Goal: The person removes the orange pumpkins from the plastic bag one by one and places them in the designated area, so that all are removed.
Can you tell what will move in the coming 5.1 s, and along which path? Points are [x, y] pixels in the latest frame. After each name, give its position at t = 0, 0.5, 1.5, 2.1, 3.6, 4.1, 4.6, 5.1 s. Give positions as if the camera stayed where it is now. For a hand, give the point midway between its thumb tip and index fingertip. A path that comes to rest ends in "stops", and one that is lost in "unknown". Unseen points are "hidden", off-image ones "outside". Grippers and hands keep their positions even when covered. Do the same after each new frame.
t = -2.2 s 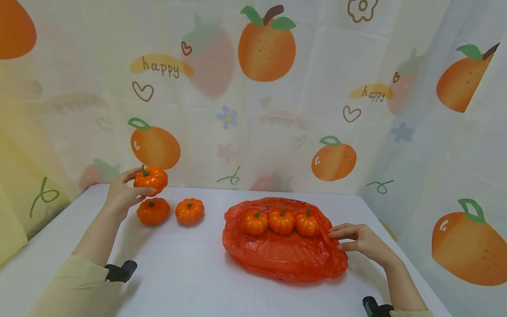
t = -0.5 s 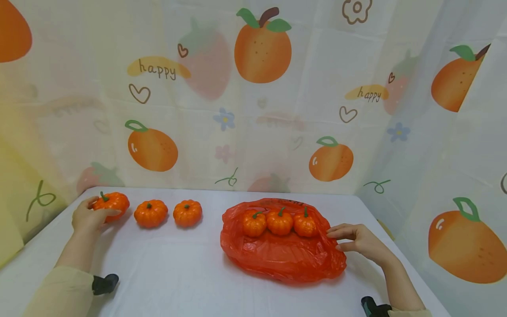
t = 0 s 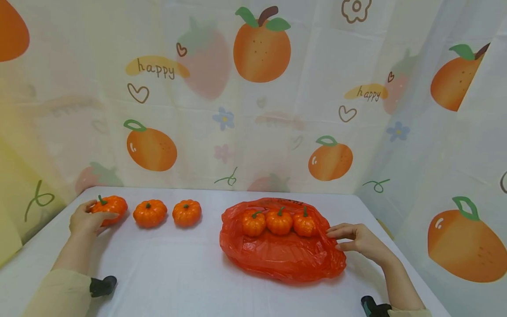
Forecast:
left hand: [100, 207] [100, 206] [103, 205] [96, 198] [173, 186] [218, 198] [247, 206] [260, 215]

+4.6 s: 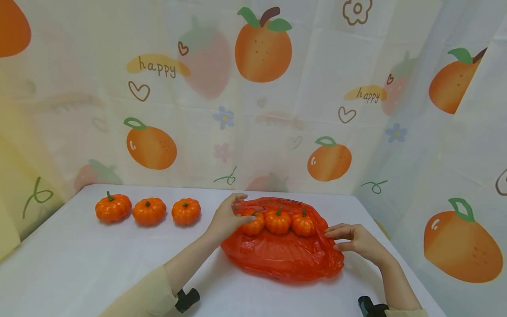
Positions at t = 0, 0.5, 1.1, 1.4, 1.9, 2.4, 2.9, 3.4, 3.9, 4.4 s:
left hand: [246, 205] [259, 215] [260, 215] [259, 214] [257, 215] [254, 217] [253, 218] [251, 220] stops

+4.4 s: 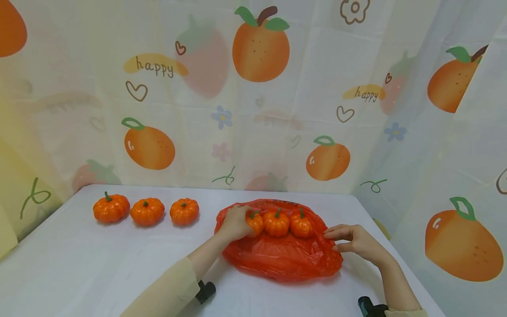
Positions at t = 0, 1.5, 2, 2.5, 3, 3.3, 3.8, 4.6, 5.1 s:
small orange pumpkin: [252, 224] [244, 216] [228, 209] [210, 210] [194, 219] [188, 225] [181, 234] [177, 239] [177, 239]
left hand: [250, 222] [242, 215] [227, 208] [207, 209] [190, 219] [184, 225] [176, 232] [173, 236] [173, 237]

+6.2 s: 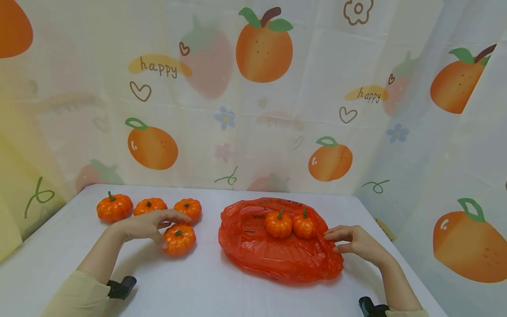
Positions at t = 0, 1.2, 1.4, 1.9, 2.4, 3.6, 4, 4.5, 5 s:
left hand: [175, 233] [197, 219] [204, 217] [220, 213] [243, 210] [271, 213] [274, 214] stops

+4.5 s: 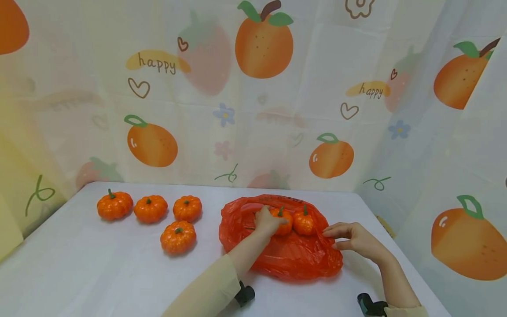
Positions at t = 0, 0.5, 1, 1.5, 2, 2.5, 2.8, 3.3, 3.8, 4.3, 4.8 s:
small orange pumpkin: [280, 222] [280, 222] [280, 222] [279, 223] [280, 223] [280, 222] [277, 220] [269, 211] [257, 202] [239, 195] [217, 192]
left hand: [274, 213] [272, 214] [272, 216] [271, 216] [272, 216] [272, 215] [270, 214] [261, 207] [250, 198] [232, 190] [209, 186]

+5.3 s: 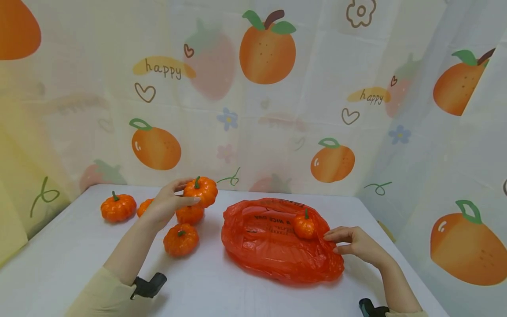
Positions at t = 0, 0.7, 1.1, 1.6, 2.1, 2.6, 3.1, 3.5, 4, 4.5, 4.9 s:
small orange pumpkin: [200, 192] [173, 201] [159, 212] [150, 222] [145, 232] [141, 237] stops
left hand: [193, 188] [166, 196] [152, 206] [143, 216] [140, 225] [136, 230] [135, 232] [135, 232] [135, 231] [131, 230] [129, 226]

